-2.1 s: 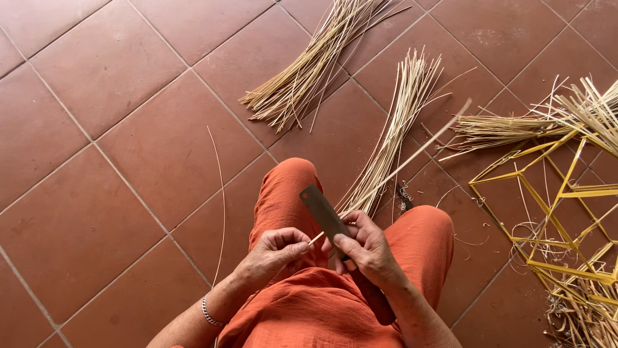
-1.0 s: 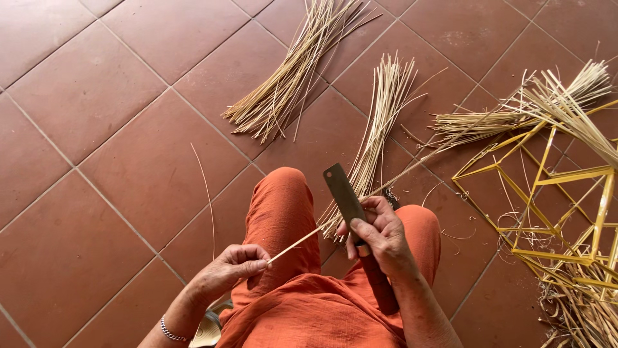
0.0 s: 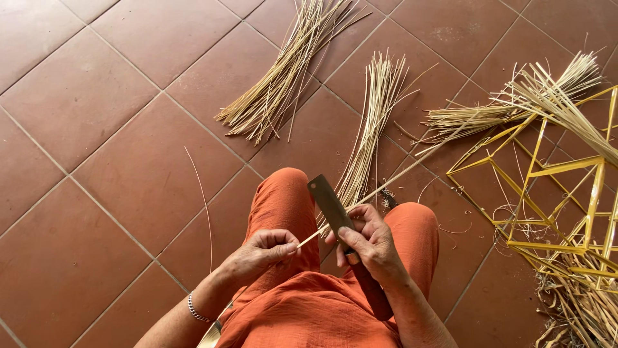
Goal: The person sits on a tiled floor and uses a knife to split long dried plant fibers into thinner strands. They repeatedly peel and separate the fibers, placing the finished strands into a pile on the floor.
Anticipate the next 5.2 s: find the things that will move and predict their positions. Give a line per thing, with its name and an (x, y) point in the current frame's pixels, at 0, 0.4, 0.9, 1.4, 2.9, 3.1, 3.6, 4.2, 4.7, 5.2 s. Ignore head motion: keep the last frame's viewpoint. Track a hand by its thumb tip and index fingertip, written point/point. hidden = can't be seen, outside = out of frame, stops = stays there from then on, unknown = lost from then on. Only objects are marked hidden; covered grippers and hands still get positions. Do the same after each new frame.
broad knife with wooden handle: (349, 248) (368, 238) (343, 248) (377, 239) (436, 247) (400, 244) (375, 239) (361, 253) (377, 248) (392, 244)
thin pale fiber strip: (394, 179) (390, 187) (406, 168) (400, 190) (164, 151) (225, 161) (387, 199) (400, 204) (385, 213) (383, 215)
left hand: (293, 246)/(296, 254) (282, 251)/(283, 259) (312, 231)/(316, 232) (291, 244)/(292, 252) (217, 136)/(205, 137) (252, 160)/(251, 159) (318, 218)/(326, 221) (344, 225)/(347, 217) (331, 229)/(332, 227) (307, 230)/(310, 227)
right hand: (345, 228)/(345, 217) (365, 216)/(366, 204) (341, 229)/(342, 216) (376, 217)/(378, 204) (459, 218)/(443, 195) (409, 222)/(396, 195) (374, 215)/(369, 196) (359, 232)/(356, 216) (377, 225)/(375, 212) (392, 221)/(392, 212)

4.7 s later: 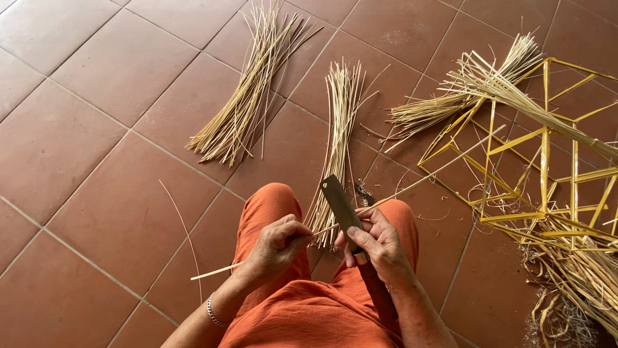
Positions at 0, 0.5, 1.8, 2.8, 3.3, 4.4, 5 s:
broad knife with wooden handle: (357, 250) (370, 244) (382, 250) (387, 263) (368, 264) (421, 206) (422, 207)
thin pale fiber strip: (359, 215) (358, 217) (308, 243) (302, 231) (294, 244) (240, 121) hidden
left hand: (311, 239)/(311, 237) (288, 244)/(290, 241) (302, 248)/(299, 248) (311, 231)/(316, 226) (327, 238)/(328, 232) (248, 111)/(249, 104) (273, 144)/(273, 130)
right hand: (353, 228)/(350, 216) (367, 221)/(366, 213) (381, 226)/(380, 215) (386, 244)/(386, 213) (359, 252)/(355, 218) (418, 205)/(424, 182) unknown

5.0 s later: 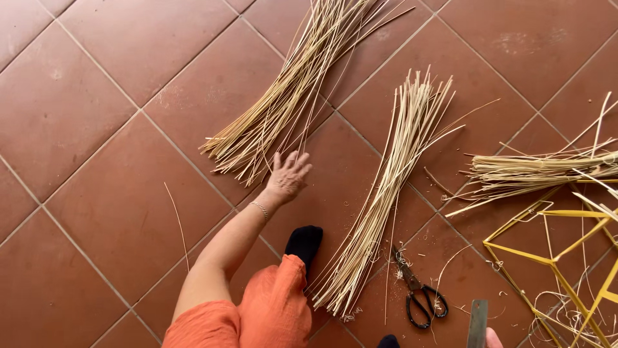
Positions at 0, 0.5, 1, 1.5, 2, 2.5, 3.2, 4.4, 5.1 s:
long flat pale fiber strip: hidden hidden (371, 198) (364, 193) (393, 233) outside outside outside outside
left hand: (306, 183)/(311, 162) (285, 177)/(284, 169) (346, 217)/(341, 212) (358, 214)/(355, 214) (394, 233)/(396, 229) outside outside outside outside

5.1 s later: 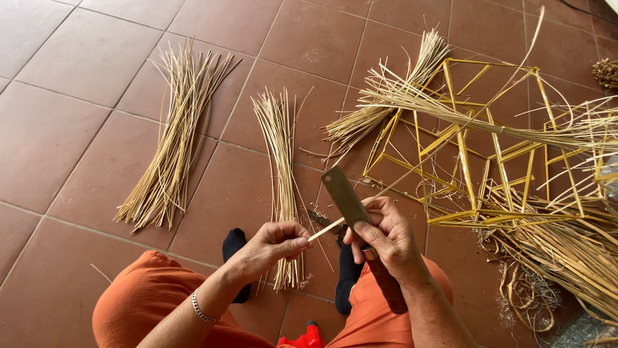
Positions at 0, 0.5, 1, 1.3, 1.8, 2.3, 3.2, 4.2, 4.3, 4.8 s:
broad knife with wooden handle: (365, 243) (381, 238) (389, 237) (407, 233) (433, 238) (463, 237) (387, 268) (361, 265) (354, 268) (360, 271)
long flat pale fiber strip: (441, 147) (434, 177) (421, 189) (403, 201) (393, 208) (356, 204) (128, 169) (225, 237) (229, 246) (221, 256)
left hand: (304, 241)/(309, 246) (288, 237)/(293, 243) (279, 239)/(281, 247) (254, 234)/(255, 241) (220, 230)/(223, 234) (193, 221)/(197, 223) (195, 182)/(204, 179) (227, 236)/(235, 249) (240, 248)/(239, 256) (319, 244)/(314, 240)
right hand: (361, 223)/(359, 210) (377, 218)/(378, 207) (386, 216)/(389, 204) (407, 212)/(412, 200) (436, 215)/(440, 206) (474, 217)/(476, 207) (390, 239)/(374, 222) (368, 232)/(333, 223) (358, 236)/(326, 227) (372, 238)/(330, 229)

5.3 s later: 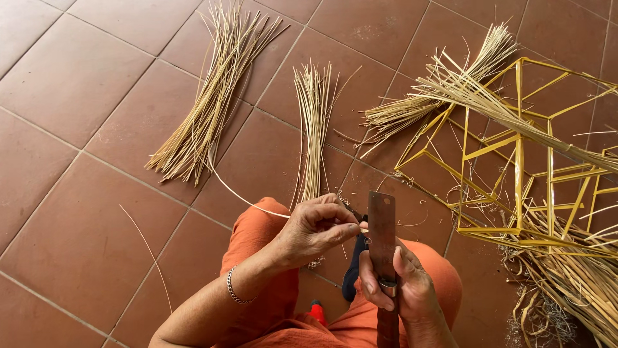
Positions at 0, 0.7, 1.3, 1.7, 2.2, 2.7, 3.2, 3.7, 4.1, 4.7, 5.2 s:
long flat pale fiber strip: (257, 207) (268, 214) (273, 212) (271, 212) (275, 213) (269, 207) (269, 205) (261, 201) (260, 199) (264, 200) (249, 200)
left hand: (356, 230)/(354, 230) (357, 236)/(356, 234) (358, 240)/(361, 238) (356, 241)/(360, 237) (359, 246)/(362, 241) (355, 244)/(357, 237) (358, 245)/(350, 242) (358, 242)/(347, 239) (358, 241)/(347, 238) (360, 241)/(349, 240) (354, 241)/(355, 234)
right hand: (406, 248)/(364, 225) (406, 255)/(364, 232) (404, 258)/(364, 236) (401, 256)/(363, 236) (400, 260)/(367, 237) (409, 261)/(373, 238) (403, 257)/(356, 234) (402, 252)/(358, 237) (400, 252)/(359, 235) (397, 249)/(365, 235) (409, 253)/(363, 231)

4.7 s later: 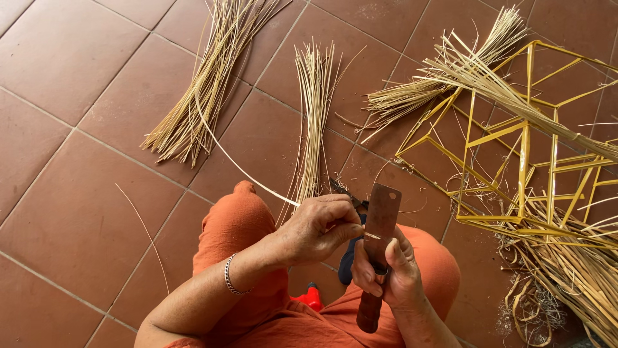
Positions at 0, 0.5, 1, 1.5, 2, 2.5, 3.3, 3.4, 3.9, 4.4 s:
broad knife with wooden handle: (377, 261) (385, 261) (387, 262) (386, 260) (381, 257) (387, 254) (378, 254) (382, 268) hidden hidden
long flat pale fiber strip: (264, 187) (248, 186) (270, 201) (270, 202) (275, 204) (275, 199) (281, 200) (289, 202) (263, 172) (276, 221)
left hand: (362, 231)/(350, 230) (356, 231)/(357, 224) (356, 232)/(357, 226) (359, 237)/(362, 229) (362, 240)/(362, 232) (355, 231)/(354, 223) (357, 239)/(358, 233) (351, 251)/(354, 247) (313, 330)/(311, 335) (356, 313)/(350, 300)
right hand: (399, 241)/(367, 225) (412, 245)/(365, 222) (415, 250)/(365, 222) (409, 255)/(367, 225) (405, 252)/(371, 228) (417, 245)/(367, 217) (401, 244)/(361, 234) (411, 256)/(364, 252) (467, 276)/(407, 263) (484, 281)/(419, 264)

